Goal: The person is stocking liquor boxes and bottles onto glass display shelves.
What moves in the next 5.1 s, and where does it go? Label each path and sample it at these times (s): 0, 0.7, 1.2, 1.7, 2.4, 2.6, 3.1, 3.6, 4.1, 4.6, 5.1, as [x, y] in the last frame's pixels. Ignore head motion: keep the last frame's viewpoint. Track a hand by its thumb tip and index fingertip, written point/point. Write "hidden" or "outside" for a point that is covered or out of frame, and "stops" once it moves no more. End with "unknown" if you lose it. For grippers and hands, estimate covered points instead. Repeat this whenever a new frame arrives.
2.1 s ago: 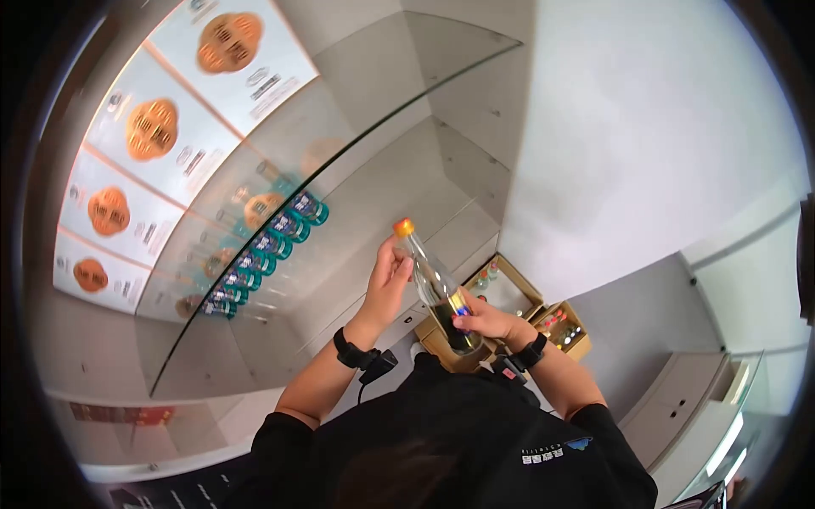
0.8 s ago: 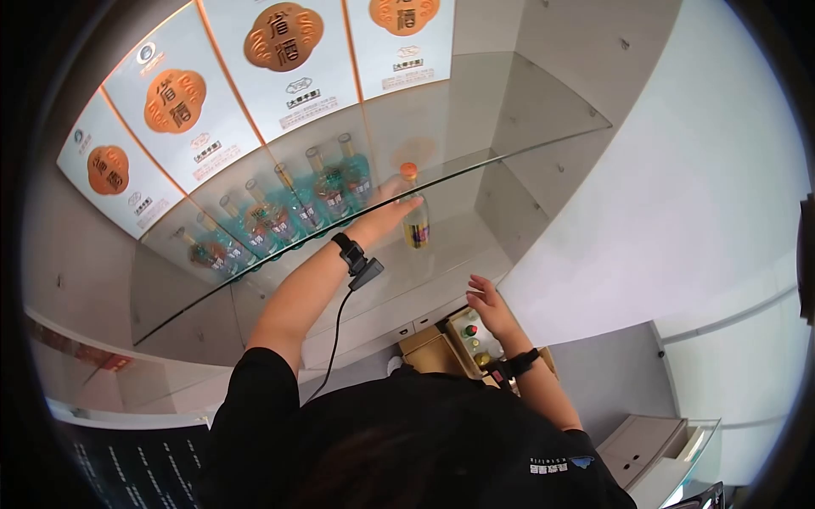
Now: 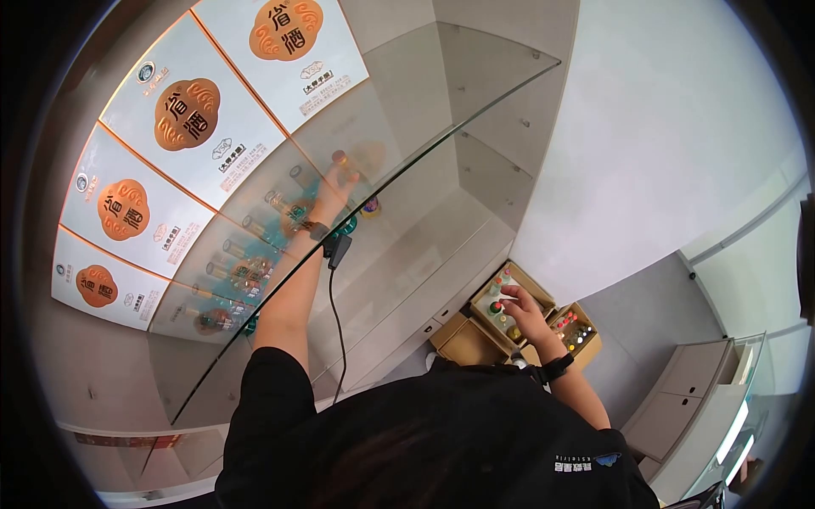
clear bottle with orange cap and gold label: hidden hidden hidden hidden [511, 269] [511, 269] [515, 271] [515, 272] [521, 271] [569, 309] [506, 289]
left hand: [357, 174]/[348, 164] [346, 166]/[327, 148] [337, 164]/[322, 145] [341, 157]/[319, 141] [514, 274]/[522, 266] [521, 283]/[521, 280] [503, 277]/[508, 265] [503, 271]/[505, 266] [506, 273]/[509, 267] [557, 304]/[563, 294] [496, 314]/[490, 284]
right hand: [504, 301]/[502, 288] [509, 304]/[507, 292] [515, 309]/[513, 296] [524, 311]/[521, 299] [551, 353]/[555, 355] [557, 372]/[563, 375] [533, 429]/[540, 431] [527, 427]/[534, 432] [558, 374]/[565, 379] [549, 339]/[549, 299] [497, 313]/[490, 268]

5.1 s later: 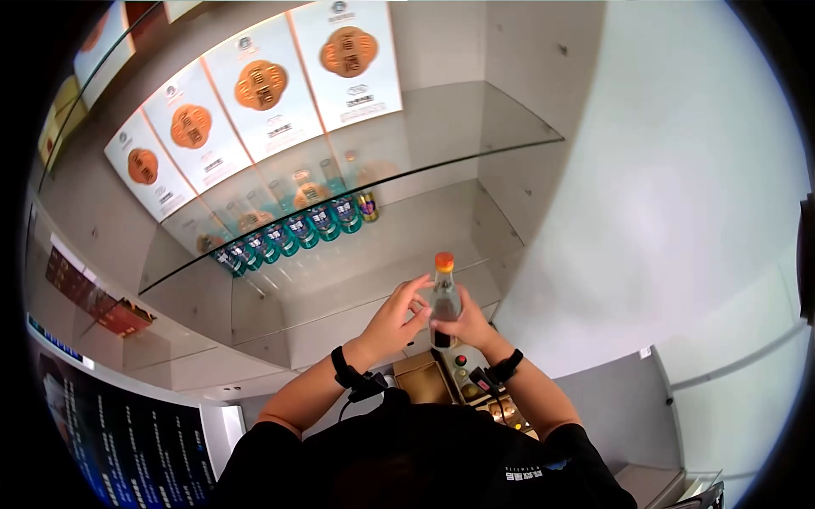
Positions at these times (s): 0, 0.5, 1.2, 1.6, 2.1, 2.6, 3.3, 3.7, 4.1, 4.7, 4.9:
clear bottle with orange cap and gold label: [444, 303] [408, 236] [400, 202] [399, 193] [391, 188] [390, 190] [391, 176] stops
left hand: [423, 315]/[428, 287] [333, 328]/[335, 317] [315, 342]/[321, 326] [313, 344]/[320, 325] [312, 342]/[319, 323] [308, 343]/[315, 323] [340, 329]/[341, 305] [344, 311]/[351, 289] [335, 310]/[338, 285] [367, 324]/[376, 303] [378, 342]/[391, 327]
right hand: [431, 323]/[443, 285] [398, 250]/[412, 222] [394, 212]/[402, 191] [391, 203]/[400, 183] [386, 199]/[394, 178] [385, 200]/[400, 178] [480, 280]/[481, 273] [501, 331]/[502, 326] [489, 334]/[494, 327] stops

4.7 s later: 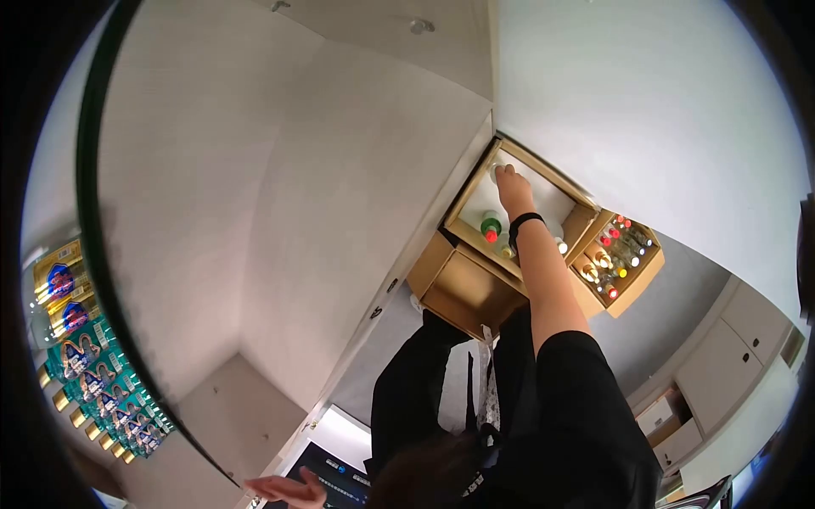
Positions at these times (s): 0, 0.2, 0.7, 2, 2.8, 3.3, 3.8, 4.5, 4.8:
clear bottle with red cap and green label: [499, 172] [499, 177] [565, 381] outside [60, 270] [61, 244] [62, 241] [78, 217] [68, 238]
left hand: [292, 468]/[261, 469] [330, 460]/[318, 454] [389, 502]/[397, 491] outside/[209, 491] [282, 461]/[253, 442] [278, 470]/[249, 451] stops
right hand: [502, 181]/[500, 175] [506, 185]/[506, 178] [582, 379]/[594, 359] outside/[150, 482] [90, 301]/[64, 240] [90, 271]/[67, 218] [96, 264]/[67, 219] [112, 238]/[92, 199] [103, 264]/[81, 210]

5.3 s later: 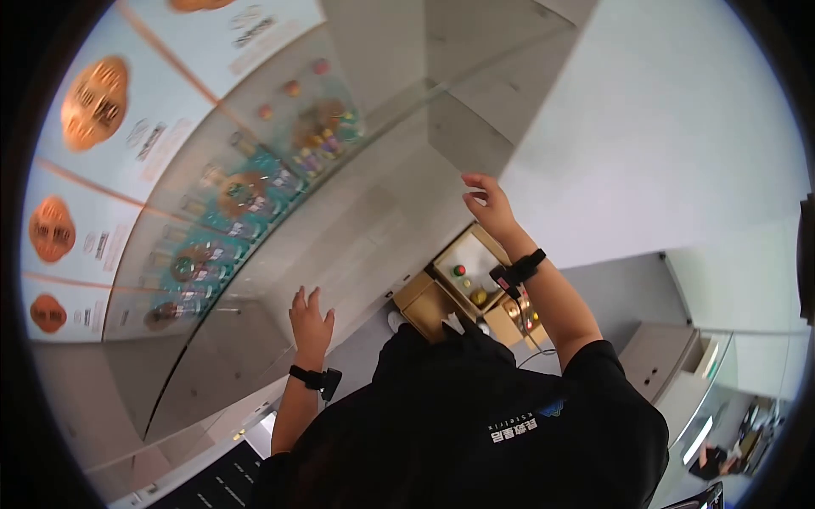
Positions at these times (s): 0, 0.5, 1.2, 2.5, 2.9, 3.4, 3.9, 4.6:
clear bottle with gold cap and red-white label: [462, 285] [462, 285] [462, 285] [475, 279] [484, 275] [500, 290] [497, 298] [423, 226]
left hand: [335, 313]/[320, 286] [442, 293]/[449, 284] [454, 323]/[453, 322] [431, 340]/[428, 342] [442, 334]/[441, 333] [468, 318]/[467, 286] [486, 321]/[487, 283] [423, 269]/[395, 234]
right hand: [466, 196]/[465, 178] [536, 272]/[535, 265] [506, 289]/[507, 283] [477, 285]/[476, 279] [489, 284]/[492, 278] [523, 292]/[523, 287] [520, 288]/[520, 273] [412, 261]/[426, 214]

